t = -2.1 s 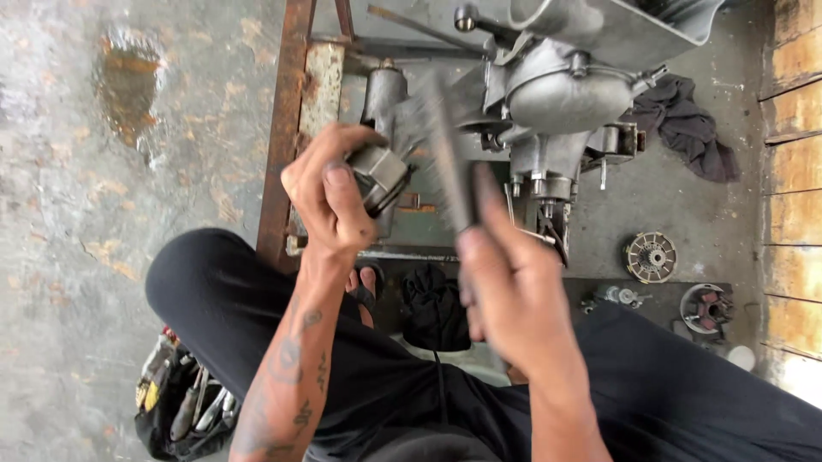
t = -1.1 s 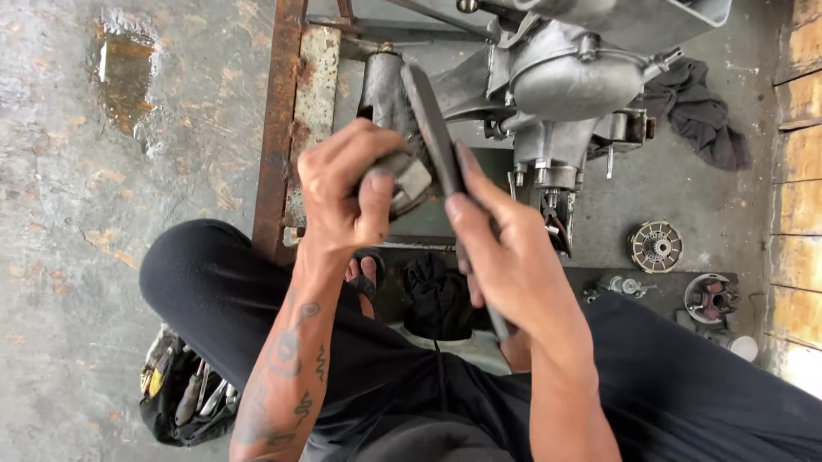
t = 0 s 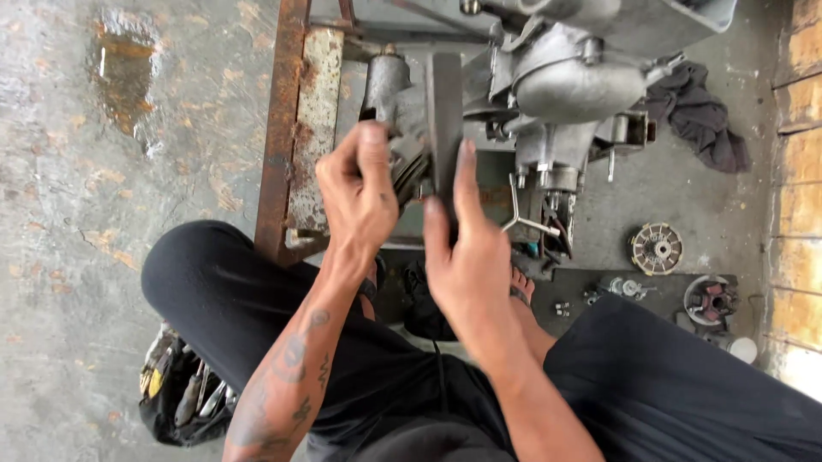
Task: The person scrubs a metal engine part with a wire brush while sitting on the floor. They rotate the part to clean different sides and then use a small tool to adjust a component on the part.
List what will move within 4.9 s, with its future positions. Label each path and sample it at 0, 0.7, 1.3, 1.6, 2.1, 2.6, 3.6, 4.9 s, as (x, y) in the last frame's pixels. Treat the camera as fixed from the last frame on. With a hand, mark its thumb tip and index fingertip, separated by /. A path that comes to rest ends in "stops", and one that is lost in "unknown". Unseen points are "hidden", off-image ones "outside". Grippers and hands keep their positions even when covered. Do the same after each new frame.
wire brush: (446, 167) (439, 178) (446, 174) (449, 214) (448, 241) (515, 204) (470, 173) (464, 214)
metal gear selector part with disc and spring: (406, 169) (397, 171) (415, 162) (418, 165) (395, 143) (413, 199) (419, 171) (430, 155)
left hand: (364, 130)/(399, 141) (345, 116)/(399, 138) (392, 120)/(407, 146) (397, 140)/(400, 138) (362, 112)/(379, 121) (395, 153)/(446, 177) (386, 127)/(405, 150) (395, 106)/(435, 117)
right hand: (430, 206)/(462, 140) (424, 211)/(454, 152) (430, 236)/(462, 174) (447, 242)/(455, 185) (452, 272)/(460, 207) (497, 262)/(536, 186) (465, 205)/(480, 149) (454, 226)/(477, 207)

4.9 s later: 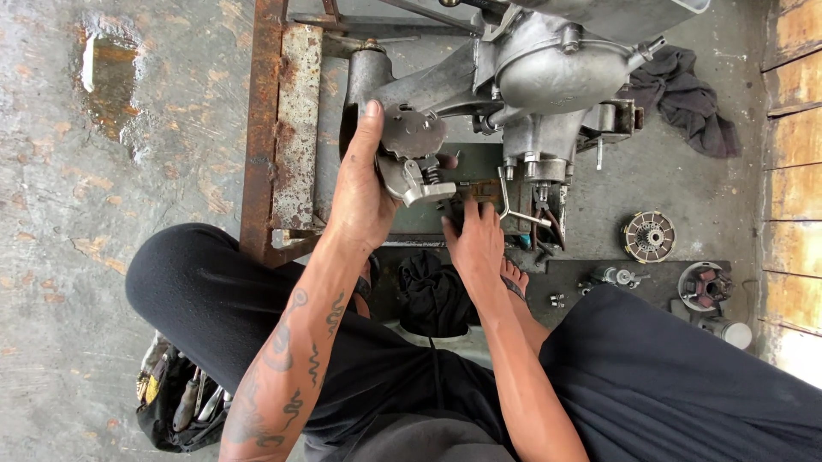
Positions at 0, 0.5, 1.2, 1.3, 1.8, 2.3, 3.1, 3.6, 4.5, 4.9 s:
wire brush: (455, 210) (459, 207) (457, 170) (465, 151) hidden hidden (423, 239) stops
metal gear selector part with disc and spring: (412, 151) (415, 144) (397, 136) (415, 152) (405, 133) (434, 162) (442, 161) (435, 156) (414, 166) (420, 172)
left hand: (374, 104)/(417, 113) (394, 115)/(390, 101) (425, 144)/(374, 121) (449, 164)/(398, 140) (362, 111)/(371, 88) (403, 125)/(424, 102) (425, 130)/(431, 114) (401, 146)/(453, 144) (355, 134)/(405, 133) (373, 138)/(408, 142)
right hand: (445, 222)/(467, 202) (457, 218)/(466, 209) (463, 185)/(480, 155) (471, 172)/(493, 140) (451, 217)/(477, 188) (445, 213)/(468, 199) (435, 192)/(437, 187) (472, 176)/(503, 127) (442, 181)/(432, 164) (433, 194)/(438, 177)

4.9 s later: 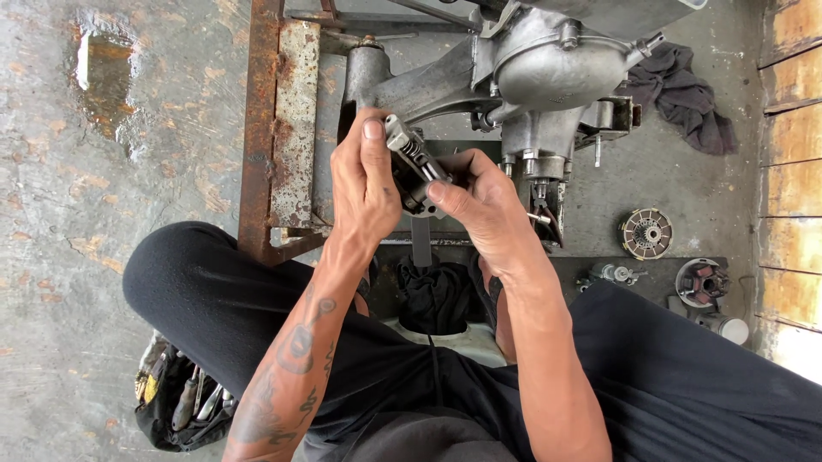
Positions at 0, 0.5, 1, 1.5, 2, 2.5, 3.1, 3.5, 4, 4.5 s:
metal gear selector part with disc and spring: (415, 167) (412, 165) (400, 164) (404, 174) (402, 178) (372, 164) (374, 162) (381, 165) (387, 175) (377, 180)
left hand: (367, 133)/(403, 137) (357, 120)/(417, 129) (329, 128)/(394, 133) (332, 113)/(403, 137) (318, 117)/(404, 142) (288, 141)/(370, 137) (282, 141)/(362, 128) (306, 124)/(366, 129) (281, 134)/(388, 127) (252, 151)/(371, 143)
right hand: (428, 189)/(434, 172) (414, 204)/(432, 161) (409, 201)/(426, 155) (410, 225)/(427, 149) (404, 233)/(426, 152) (401, 192)/(411, 172) (414, 179)/(410, 155) (424, 177)/(420, 157) (395, 227)/(413, 156) (391, 233)/(404, 159)

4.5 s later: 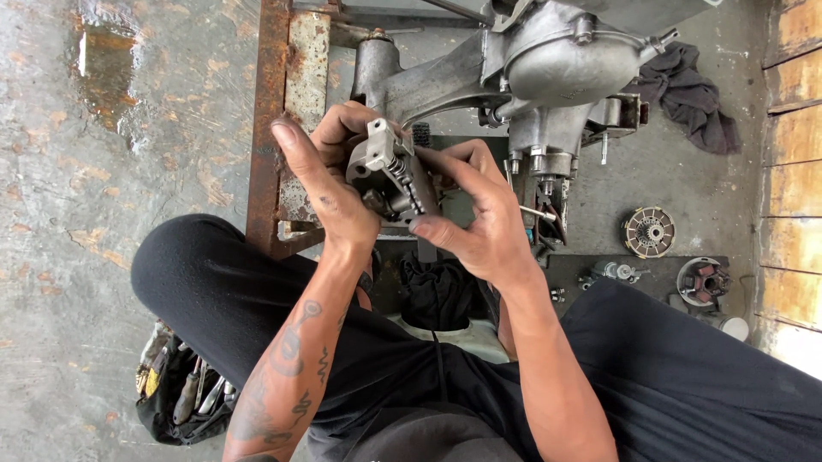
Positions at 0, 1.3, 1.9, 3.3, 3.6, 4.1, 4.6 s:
wire brush: (426, 250) (426, 250) (426, 250) (438, 158) (421, 151) (505, 143) (534, 146)
metal gear selector part with disc and spring: (396, 175) (430, 156) (398, 127) (372, 145) (362, 145) (418, 173) (421, 167)
left hand: (273, 142)/(390, 137) (368, 111)/(433, 115) (320, 85)/(376, 77) (353, 128)/(340, 111) (377, 131)/(353, 109) (348, 140)/(392, 129) (362, 150)/(389, 107)
right hand: (408, 228)/(421, 154) (430, 204)/(455, 129) (414, 215)/(449, 194) (437, 205)/(428, 225) (431, 195)/(425, 212) (456, 204)/(466, 196) (452, 212)/(480, 200)

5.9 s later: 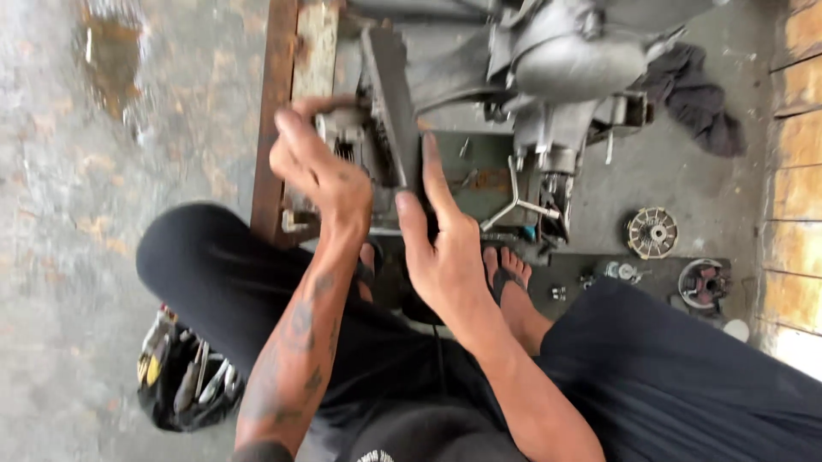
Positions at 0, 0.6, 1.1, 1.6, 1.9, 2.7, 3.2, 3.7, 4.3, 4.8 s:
wire brush: (403, 154) (415, 163) (416, 183) (443, 164) (429, 146) (430, 140) (445, 122) (426, 142) (437, 137) (429, 158)
metal gear selector part with disc and spring: (360, 139) (356, 149) (355, 146) (370, 163) (379, 175) (388, 177) (395, 188) (394, 150) (410, 146) (406, 170)
left hand: (279, 121)/(360, 97) (249, 118)/(346, 93) (259, 130)/(359, 102) (254, 113)/(367, 119) (291, 98)/(360, 122) (318, 90)/(384, 128) (331, 119)/(384, 103) (362, 139)/(334, 42) (403, 142)/(392, 64) (361, 106)/(337, 47)
right hand: (405, 183)/(425, 123) (428, 218)/(440, 158) (417, 233)/(437, 173) (446, 224)/(462, 163) (438, 210)/(456, 144) (428, 198)/(459, 129) (457, 199)/(480, 127) (413, 200)/(456, 132) (447, 181)/(465, 125) (447, 201)/(450, 143)

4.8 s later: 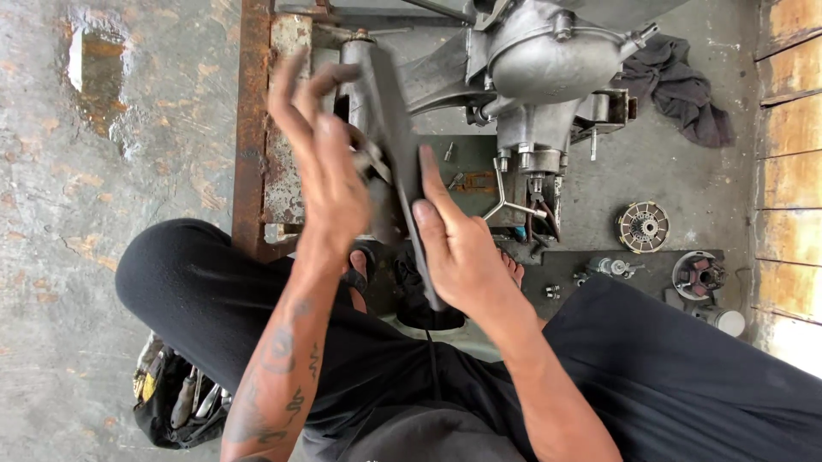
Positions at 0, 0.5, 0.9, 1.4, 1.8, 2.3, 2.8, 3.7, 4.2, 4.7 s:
wire brush: (402, 167) (409, 172) (390, 169) (444, 173) (395, 174) (413, 190) (434, 165) (466, 140) (473, 140) (389, 175)
metal gear selector part with disc and spring: (378, 180) (360, 205) (358, 169) (350, 208) (345, 211) (366, 196) (356, 169) (397, 159) (381, 156) (334, 146)
left hand: (329, 119)/(298, 61) (300, 112)/(286, 32) (330, 130)/(285, 60) (308, 113)/(320, 40) (302, 125)/(303, 49) (311, 115)/(285, 61) (270, 100)/(328, 125) (336, 126)/(407, 121) (311, 117)/(386, 123) (247, 111)/(332, 107)
right hand: (422, 209)/(424, 150) (432, 216)/(439, 146) (405, 210)/(409, 148) (463, 224)/(467, 159) (407, 242)/(423, 169) (433, 227)/(424, 173) (429, 225)/(429, 171) (435, 172)/(436, 164) (457, 180)/(461, 158) (389, 224)/(407, 159)

